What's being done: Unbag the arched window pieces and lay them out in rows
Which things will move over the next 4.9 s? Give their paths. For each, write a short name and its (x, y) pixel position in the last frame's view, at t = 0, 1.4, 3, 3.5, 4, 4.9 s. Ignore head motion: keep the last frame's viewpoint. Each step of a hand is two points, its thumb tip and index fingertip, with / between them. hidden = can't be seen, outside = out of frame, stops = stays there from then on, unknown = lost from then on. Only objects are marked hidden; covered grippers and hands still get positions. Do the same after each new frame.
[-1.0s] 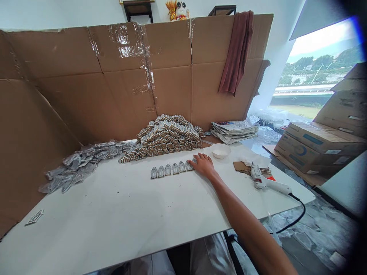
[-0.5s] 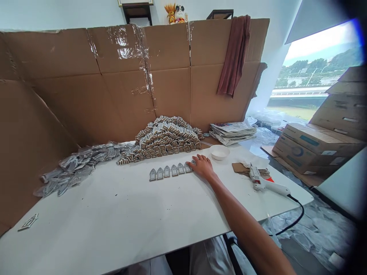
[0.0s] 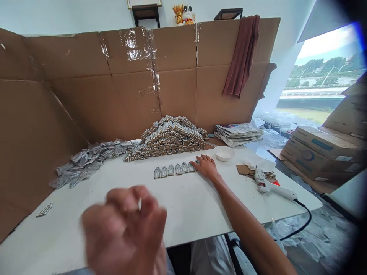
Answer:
clear plastic bag: hidden hidden hidden (70, 183) (70, 181) (175, 158)
left hand: (159, 210)/(125, 213) (120, 166)/(119, 165) unknown

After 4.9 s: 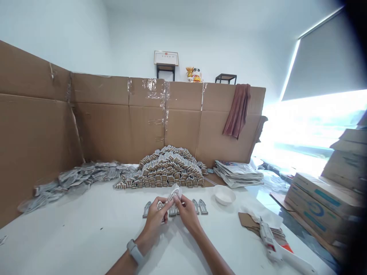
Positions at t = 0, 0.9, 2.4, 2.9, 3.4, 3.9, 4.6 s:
clear plastic bag: (174, 194) (168, 210) hidden hidden hidden hidden hidden
grey arched window piece: (175, 193) (171, 207) (162, 201) (165, 204) (177, 196) (192, 190) (209, 227)
grey arched window piece: (161, 206) (154, 208) (147, 206) (150, 207) (141, 205) (144, 199) (178, 229)
left hand: (173, 201)/(168, 203) (165, 202)/(165, 201) (156, 197)/(156, 201) (161, 201)/(160, 198) (142, 197)/(147, 194) (150, 196)/(147, 190) (184, 223)/(182, 216)
right hand: (175, 196)/(172, 203) (173, 204)/(171, 212) (244, 191)/(223, 173) (167, 200)/(168, 204) (178, 196)/(176, 199) (189, 192)/(190, 187) (210, 229)/(209, 224)

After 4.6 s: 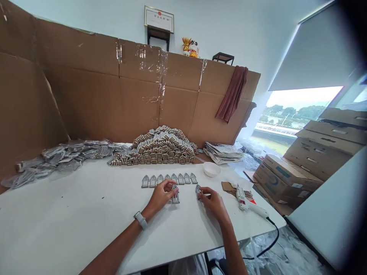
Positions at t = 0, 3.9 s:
grey arched window piece: (175, 194) (192, 190)
left hand: (179, 189)/(177, 185) (120, 166)/(120, 165)
right hand: (200, 194)/(198, 191) (163, 209)/(159, 206)

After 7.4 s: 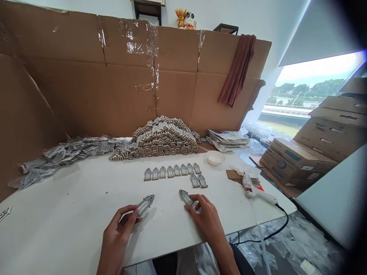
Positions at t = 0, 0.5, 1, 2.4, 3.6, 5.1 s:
grey arched window piece: (186, 199) (187, 192) (184, 184) (186, 182) stops
grey arched window piece: (144, 205) (145, 206) (145, 207) (146, 208) (178, 183) (177, 183)
left hand: (138, 210)/(135, 209) (138, 211)/(135, 209) (138, 211)/(136, 209) (138, 212)/(136, 210) (179, 186)/(176, 189) (108, 147)/(102, 151)
right hand: (189, 205)/(188, 199) (186, 202)/(186, 196) (185, 198)/(184, 189) (192, 189)/(186, 185) (186, 206)/(181, 201) unknown

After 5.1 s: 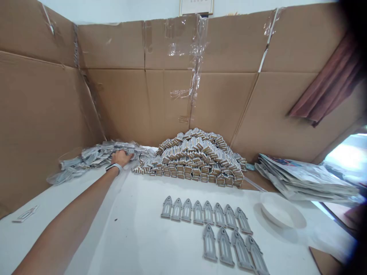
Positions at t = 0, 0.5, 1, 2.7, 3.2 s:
clear plastic bag: (127, 154) (125, 149) (163, 228) hidden hidden
small stack of arched window pieces: (127, 154) (125, 149) (163, 228) outside outside
left hand: (134, 154)/(128, 157) (130, 150)/(126, 151) (167, 238)/(165, 216) outside outside

